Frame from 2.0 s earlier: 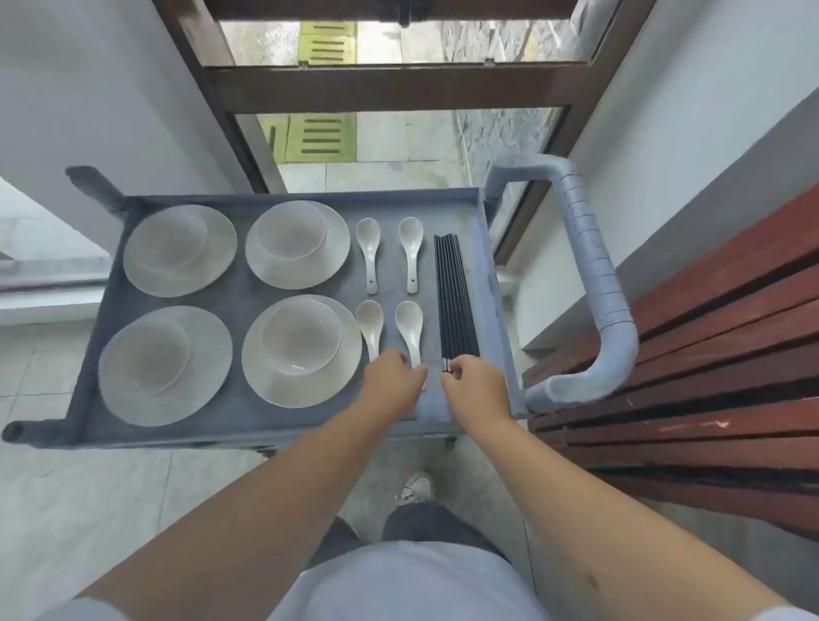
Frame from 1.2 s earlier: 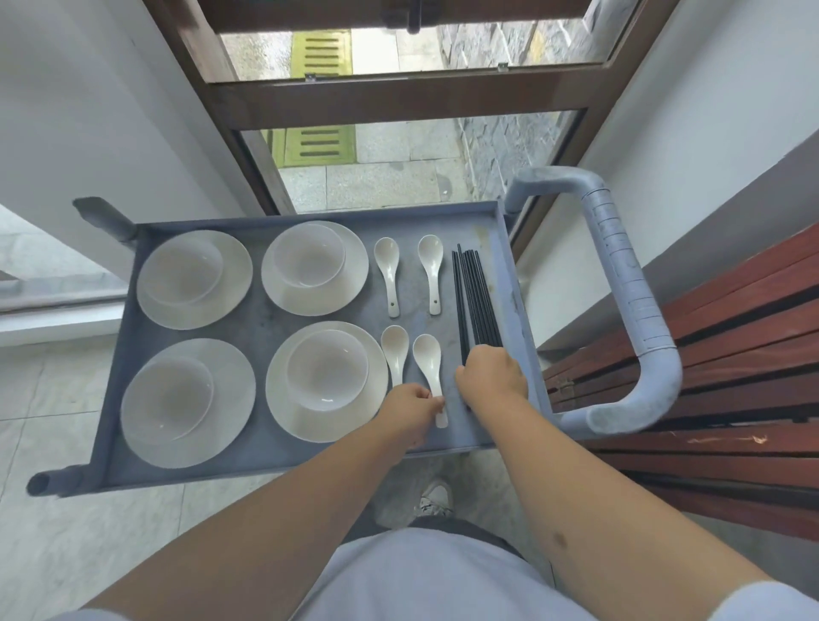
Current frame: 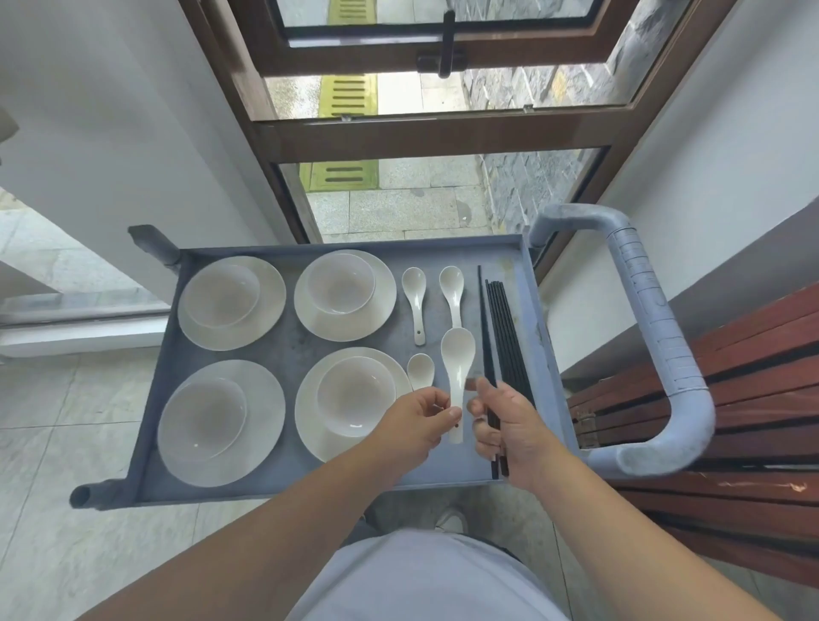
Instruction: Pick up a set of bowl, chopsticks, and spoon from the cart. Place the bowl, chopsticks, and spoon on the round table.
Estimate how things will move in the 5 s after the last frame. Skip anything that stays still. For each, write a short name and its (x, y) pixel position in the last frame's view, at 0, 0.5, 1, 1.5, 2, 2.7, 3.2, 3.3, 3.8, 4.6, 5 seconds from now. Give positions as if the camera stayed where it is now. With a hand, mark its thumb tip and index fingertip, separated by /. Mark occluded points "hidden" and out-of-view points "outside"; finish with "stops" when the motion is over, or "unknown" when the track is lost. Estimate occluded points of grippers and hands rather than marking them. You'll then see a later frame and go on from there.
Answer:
white ceramic spoon: (458, 366) (453, 364) (429, 370) (426, 356) (434, 354) (383, 374) outside outside hidden hidden hidden
pair of black chopsticks: (489, 371) (431, 368) (415, 371) (419, 358) (422, 353) (370, 398) outside outside hidden hidden hidden
white plate: (352, 412) (352, 412) (357, 415) (366, 413) (372, 416) (334, 492) outside outside hidden hidden hidden
white bowl: (356, 396) (356, 396) (364, 396) (371, 394) (377, 397) (319, 457) outside outside hidden hidden hidden
left hand: (460, 409)/(456, 418) (393, 421)/(399, 423) (311, 432)/(314, 437) (318, 436)/(313, 439) (321, 448)/(321, 422) (273, 557)/(257, 534) outside outside unknown
right hand: (470, 381)/(467, 393) (419, 375)/(410, 396) (414, 402)/(414, 415) (416, 390)/(416, 388) (419, 388)/(424, 394) (375, 432)/(391, 433) outside outside unknown

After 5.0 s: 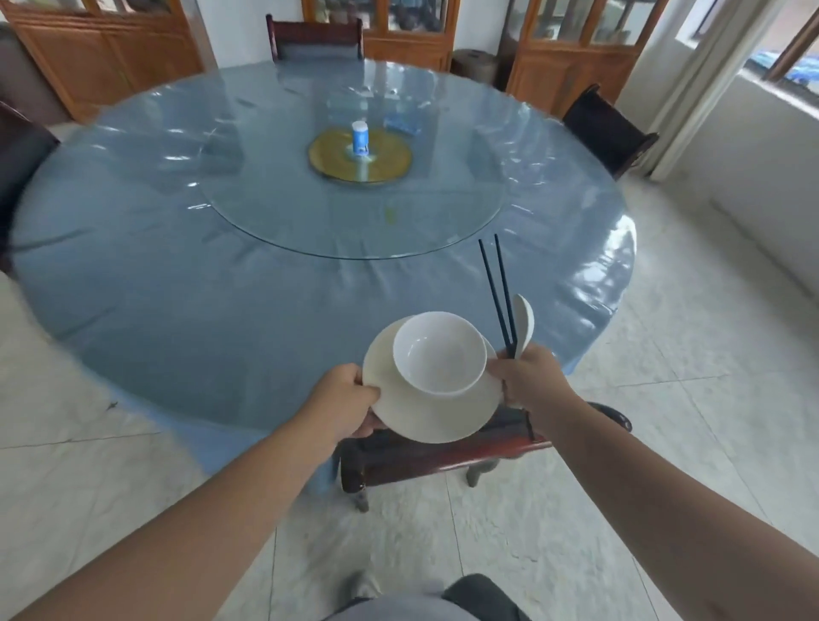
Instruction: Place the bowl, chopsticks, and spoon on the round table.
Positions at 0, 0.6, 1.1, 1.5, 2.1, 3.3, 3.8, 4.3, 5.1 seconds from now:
white ceramic spoon: (523, 324) (471, 252) (450, 255) (454, 253) (450, 251) (484, 260) (476, 261) (444, 244) (418, 265)
pair of black chopsticks: (509, 335) (462, 277) (443, 278) (449, 277) (441, 279) (469, 297) (447, 306) (401, 294) (384, 313)
white plate: (433, 388) (422, 314) (413, 313) stops
white bowl: (439, 353) (424, 292) (413, 293) stops
left hand: (372, 392)/(374, 391) (388, 323)/(387, 322) (381, 322)/(380, 314) (381, 313)/(370, 309) (388, 300)/(391, 292) (408, 305)/(412, 303) (447, 300)/(454, 308) (413, 287)/(412, 294) (390, 300)/(394, 306)
right hand: (494, 372)/(495, 371) (461, 299)/(460, 297) (448, 295)/(449, 299) (449, 291)/(452, 298) (435, 294)/(436, 298) (463, 309)/(456, 315) (452, 316)/(442, 335) (450, 301)/(454, 297) (437, 285)/(432, 285)

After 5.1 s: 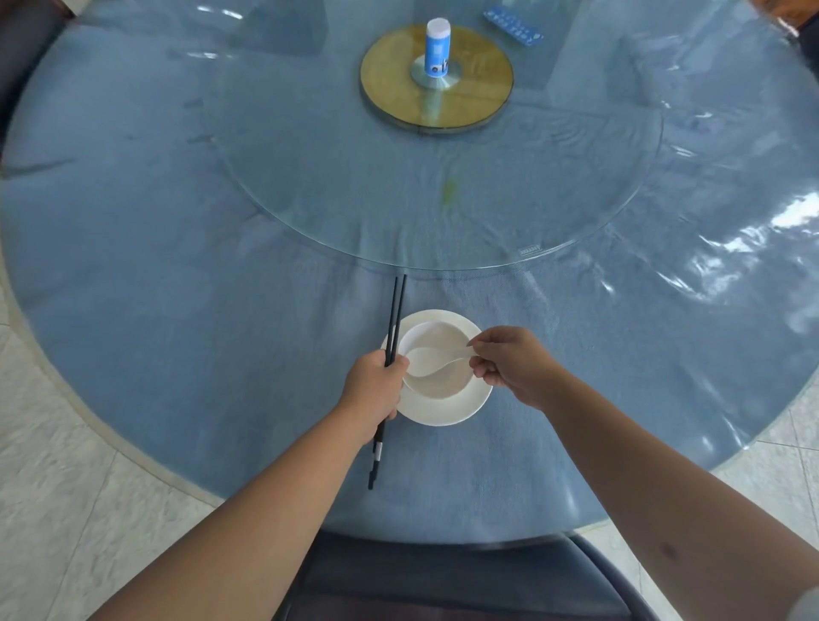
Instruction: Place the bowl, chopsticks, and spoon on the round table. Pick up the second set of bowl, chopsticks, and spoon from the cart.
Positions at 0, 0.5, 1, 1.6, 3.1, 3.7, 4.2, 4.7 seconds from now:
white ceramic spoon: (438, 359) (439, 364) (465, 379) (465, 379) (465, 379) (465, 379) (465, 379) hidden
pair of black chopsticks: (386, 379) (385, 379) (475, 387) (528, 395) (480, 384) (478, 384) (479, 411) hidden
left hand: (402, 359)/(404, 370) (404, 361)/(404, 369) (482, 371)/(501, 369) (509, 432)/(525, 451) (475, 437)/(483, 440) (453, 461)/(440, 441) (497, 567)/(494, 459) outside
right hand: (478, 350)/(470, 350) (477, 350)/(486, 353) (465, 473)/(451, 478) (495, 456)/(483, 455) (477, 449)/(473, 463) (472, 449)/(478, 458) (508, 582)/(570, 512) outside

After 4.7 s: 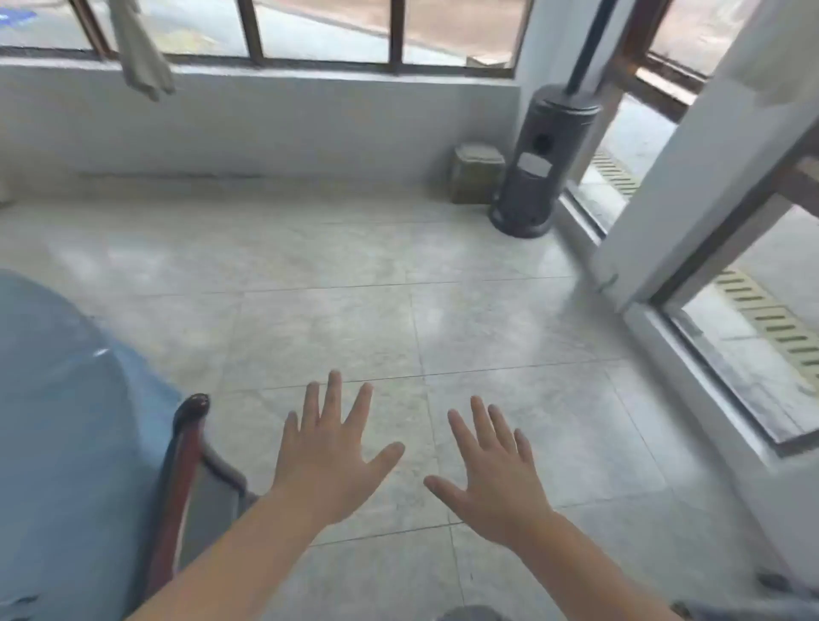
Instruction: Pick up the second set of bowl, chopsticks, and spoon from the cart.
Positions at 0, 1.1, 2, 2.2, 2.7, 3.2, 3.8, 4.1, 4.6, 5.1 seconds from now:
left hand: (398, 442)/(364, 377) outside outside outside outside outside outside outside outside outside
right hand: (428, 471)/(455, 403) outside outside outside outside outside outside outside outside outside

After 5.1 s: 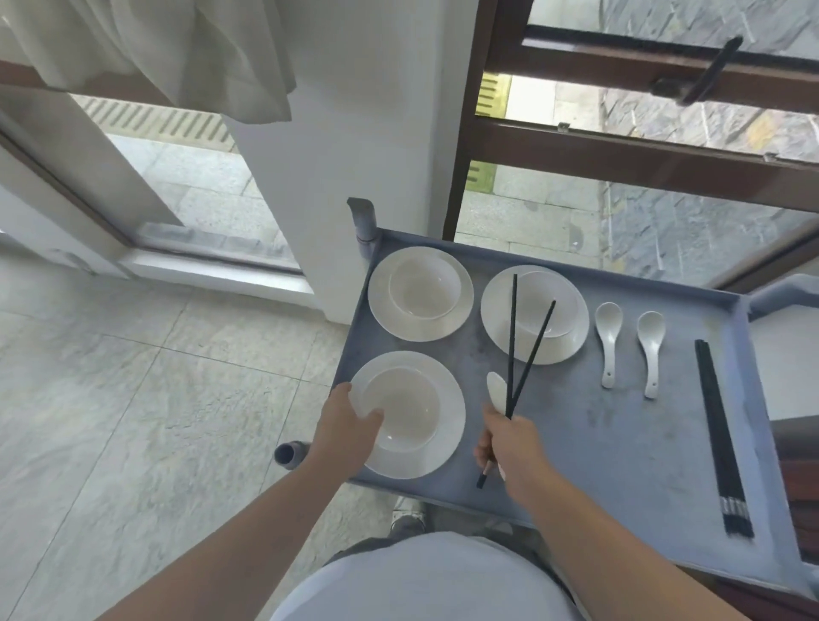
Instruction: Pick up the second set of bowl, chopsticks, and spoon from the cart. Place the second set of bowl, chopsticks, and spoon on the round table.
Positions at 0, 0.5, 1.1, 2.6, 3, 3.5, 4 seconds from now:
white ceramic spoon: (498, 396) (481, 405) (480, 398) hidden hidden hidden hidden
pair of black chopsticks: (513, 382) (496, 388) (496, 366) hidden hidden hidden hidden
white plate: (406, 415) (420, 422) (416, 453) hidden hidden hidden hidden
white bowl: (401, 408) (412, 408) (401, 450) hidden hidden hidden hidden
left hand: (378, 407)/(362, 391) (380, 415)/(369, 389) (368, 461)/(352, 435) unknown
right hand: (483, 406)/(486, 429) (466, 423)/(472, 434) (474, 426)/(476, 425) unknown

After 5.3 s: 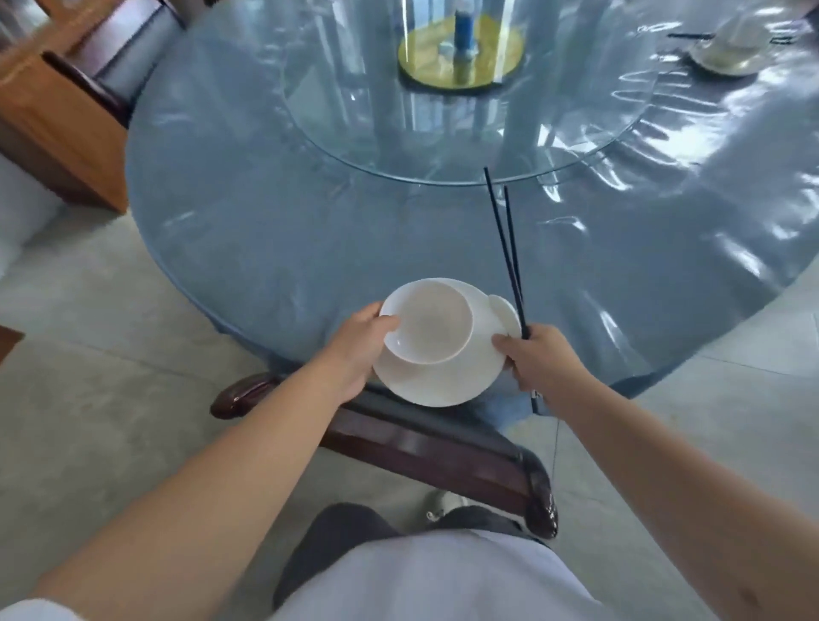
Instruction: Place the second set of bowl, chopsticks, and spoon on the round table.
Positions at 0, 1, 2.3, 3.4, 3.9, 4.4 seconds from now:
white ceramic spoon: (505, 316) (450, 262) (399, 252) (395, 260) stops
pair of black chopsticks: (516, 292) (460, 251) (458, 213) (445, 292) (426, 279) (423, 273)
white plate: (438, 344) (396, 270) (391, 264) stops
white bowl: (426, 321) (399, 269) (391, 259) stops
left hand: (397, 322)/(413, 308) (367, 264)/(371, 265) (369, 270)/(377, 254) (421, 344)/(424, 350) (416, 319)/(425, 321) (406, 326)/(416, 324)
right hand: (499, 340)/(501, 351) (451, 283)/(448, 292) (433, 251)/(433, 254) (431, 311)/(421, 317) (414, 301)/(405, 315) (414, 316)/(409, 317)

